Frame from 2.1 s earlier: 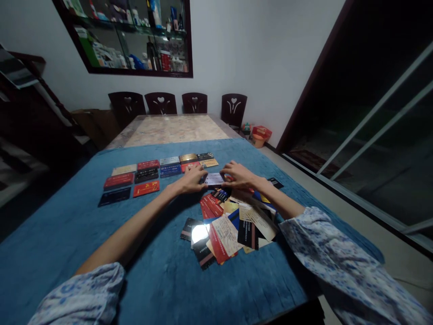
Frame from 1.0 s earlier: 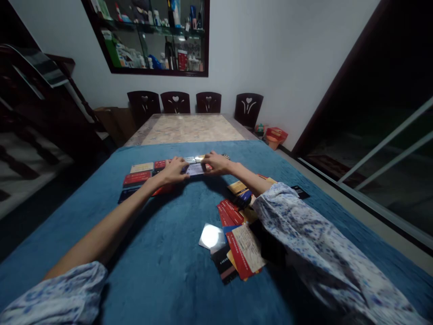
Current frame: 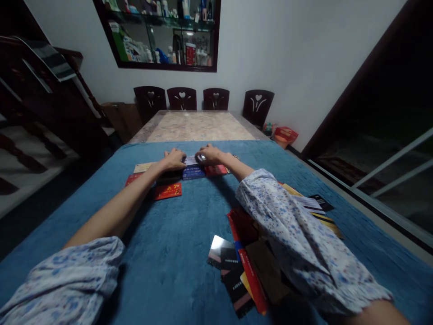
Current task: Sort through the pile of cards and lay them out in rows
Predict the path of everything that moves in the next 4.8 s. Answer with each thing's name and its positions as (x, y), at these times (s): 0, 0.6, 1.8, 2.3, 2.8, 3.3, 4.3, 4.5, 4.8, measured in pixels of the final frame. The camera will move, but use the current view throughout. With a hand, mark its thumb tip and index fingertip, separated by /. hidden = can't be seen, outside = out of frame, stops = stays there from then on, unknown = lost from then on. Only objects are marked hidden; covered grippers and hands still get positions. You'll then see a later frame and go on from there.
pale lavender card: (310, 203) (310, 203) (310, 203) (310, 203) (310, 203) (310, 203) (307, 198) (304, 196) (301, 196)
left hand: (184, 166)/(185, 165) (185, 166)/(186, 165) (195, 162)/(199, 162) (218, 169)/(221, 172) (242, 176)/(247, 179) (265, 190)/(271, 191) (271, 199)/(283, 200) (270, 197)/(276, 198) (271, 195)/(274, 195)
right hand: (199, 165)/(195, 159) (201, 165)/(196, 160) (210, 161)/(208, 162) (233, 163)/(233, 165) (268, 173)/(265, 176) (297, 186)/(288, 185) (293, 198)/(285, 190) (288, 198)/(282, 189) (289, 198)/(282, 190)

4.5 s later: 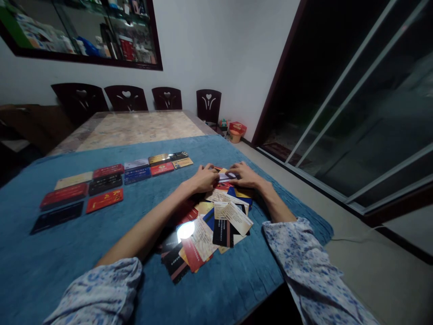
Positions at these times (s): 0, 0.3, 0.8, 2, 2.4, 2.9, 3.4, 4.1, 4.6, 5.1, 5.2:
pale lavender card: (227, 177) (225, 177) (223, 176) (219, 173) (219, 172) (219, 171) (219, 170) (218, 172) (218, 174) stops
left hand: (213, 184)/(218, 184) (214, 183)/(217, 182) (213, 182)/(216, 181) (209, 174)/(214, 170) (207, 175)/(214, 168) (208, 174)/(213, 168) (210, 178)/(214, 167) (209, 179)/(211, 172) (208, 180)/(210, 174) (205, 181)/(207, 177) (204, 182)/(206, 178)
right hand: (228, 182)/(224, 176) (228, 181)/(224, 177) (228, 179)/(224, 178) (229, 172)/(223, 166) (229, 174)/(222, 165) (228, 174)/(221, 164) (225, 176)/(222, 163) (223, 177)/(221, 167) (223, 179)/(221, 169) (222, 181)/(217, 170) (220, 181)/(216, 170)

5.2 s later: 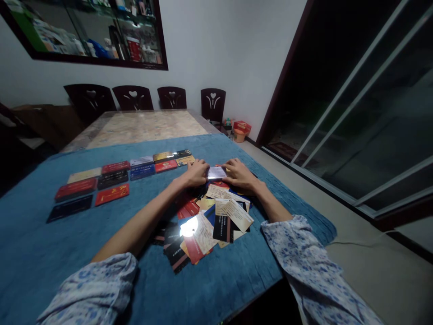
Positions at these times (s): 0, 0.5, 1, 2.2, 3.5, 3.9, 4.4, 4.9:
pale lavender card: (216, 172) (209, 175) (201, 176) (164, 177) (132, 162) (133, 162) stops
left hand: (206, 179)/(208, 175) (200, 183)/(202, 177) (193, 183)/(196, 177) (161, 185)/(165, 178) (132, 170)/(135, 166) (133, 170)/(135, 169) (133, 170)/(137, 169) (135, 170)/(142, 165)
right hand: (222, 179)/(218, 168) (215, 182)/(213, 171) (209, 182)/(207, 172) (179, 184)/(177, 173) (149, 166)/(147, 161) stops

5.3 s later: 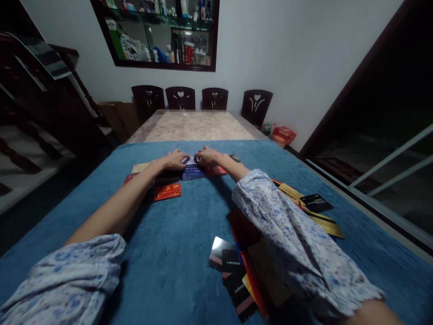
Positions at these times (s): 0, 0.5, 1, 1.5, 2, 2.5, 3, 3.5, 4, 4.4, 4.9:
left hand: (184, 166)/(190, 160) (183, 167)/(190, 162) (186, 168)/(190, 165) (192, 178)/(191, 171) (190, 178)/(189, 172) (189, 178)/(189, 172) (193, 173)/(194, 171) (214, 178)/(216, 181) (240, 190)/(240, 189) (250, 198)/(242, 199) (250, 200)/(240, 201)
right hand: (198, 164)/(196, 162) (199, 165)/(195, 161) (201, 163)/(195, 157) (195, 175)/(199, 168) (198, 177)/(199, 171) (199, 176)/(199, 169) (211, 172)/(210, 169) (239, 175)/(234, 175) (256, 188)/(247, 185) (261, 193)/(248, 190) (258, 195)/(249, 191)

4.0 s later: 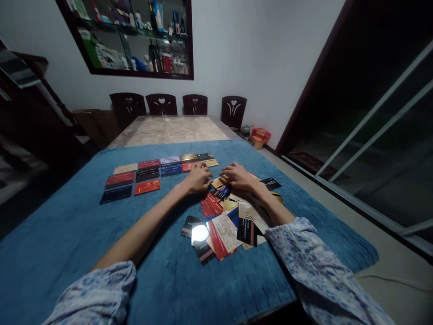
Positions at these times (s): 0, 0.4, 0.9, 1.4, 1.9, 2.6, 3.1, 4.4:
left hand: (212, 181)/(212, 181) (220, 187)/(214, 189) (220, 189)/(212, 190) unknown
right hand: (225, 179)/(219, 178) (229, 182)/(220, 182) (226, 184)/(220, 182) (225, 179)/(221, 180) (230, 177)/(222, 175) (229, 176)/(221, 170) stops

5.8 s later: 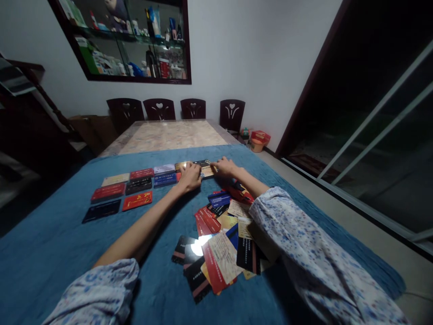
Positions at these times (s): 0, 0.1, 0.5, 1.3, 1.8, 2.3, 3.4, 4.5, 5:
left hand: (200, 178)/(202, 174) (199, 177)/(201, 174) (199, 177)/(201, 174) (200, 177)/(201, 174) (200, 176)/(202, 176) (200, 178)/(203, 176) (216, 204)/(217, 198) (212, 201)/(214, 197) (212, 200)/(213, 197)
right hand: (214, 172)/(211, 168) (213, 172)/(210, 168) (212, 172)/(210, 169) (213, 173)/(209, 169) (212, 173)/(210, 171) (215, 174)/(211, 166) (227, 196)/(222, 190) (223, 200)/(220, 194) (227, 199)/(220, 193)

